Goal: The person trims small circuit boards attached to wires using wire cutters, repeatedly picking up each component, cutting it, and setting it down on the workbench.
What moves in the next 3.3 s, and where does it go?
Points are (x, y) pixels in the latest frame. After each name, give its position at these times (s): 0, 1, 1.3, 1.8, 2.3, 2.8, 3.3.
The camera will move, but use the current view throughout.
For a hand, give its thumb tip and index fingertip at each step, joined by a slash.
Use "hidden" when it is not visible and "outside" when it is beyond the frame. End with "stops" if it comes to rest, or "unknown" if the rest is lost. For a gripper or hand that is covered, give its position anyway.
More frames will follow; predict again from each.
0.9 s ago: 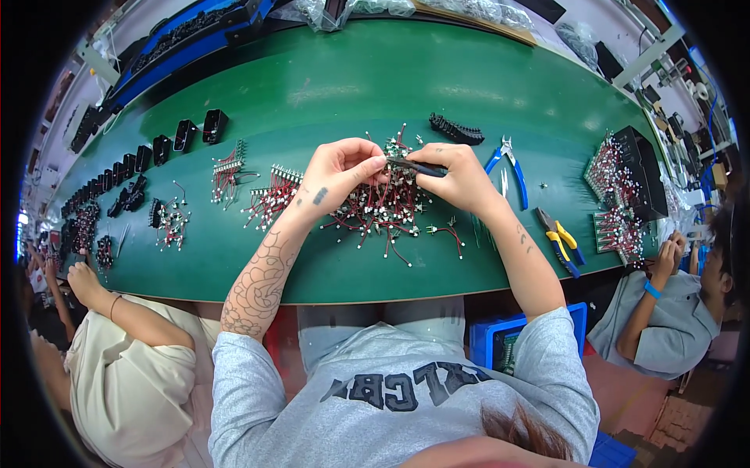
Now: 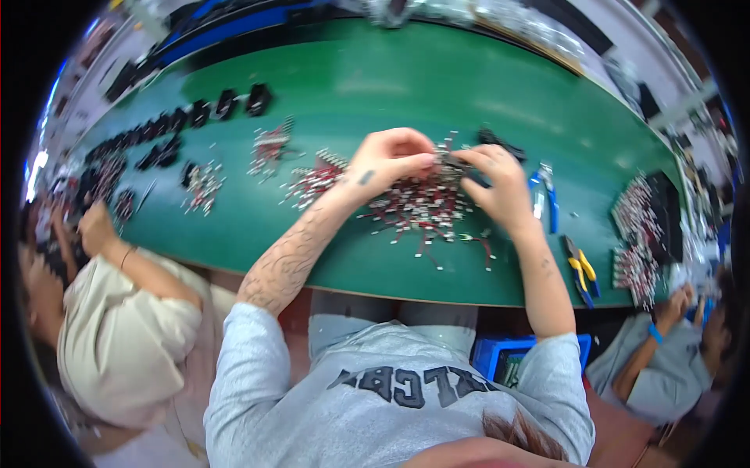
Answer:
left hand: (427, 161)/(431, 156) (439, 161)/(442, 158) (425, 162)/(429, 161) (420, 146)/(425, 143) (428, 160)/(432, 158) (416, 152)/(423, 150) (339, 178)/(336, 157)
right hand: (469, 180)/(459, 154) (473, 181)/(468, 161) (462, 185)/(452, 167) (479, 168)/(473, 145) (464, 180)/(457, 159) (458, 183)/(450, 164) (471, 172)/(466, 153)

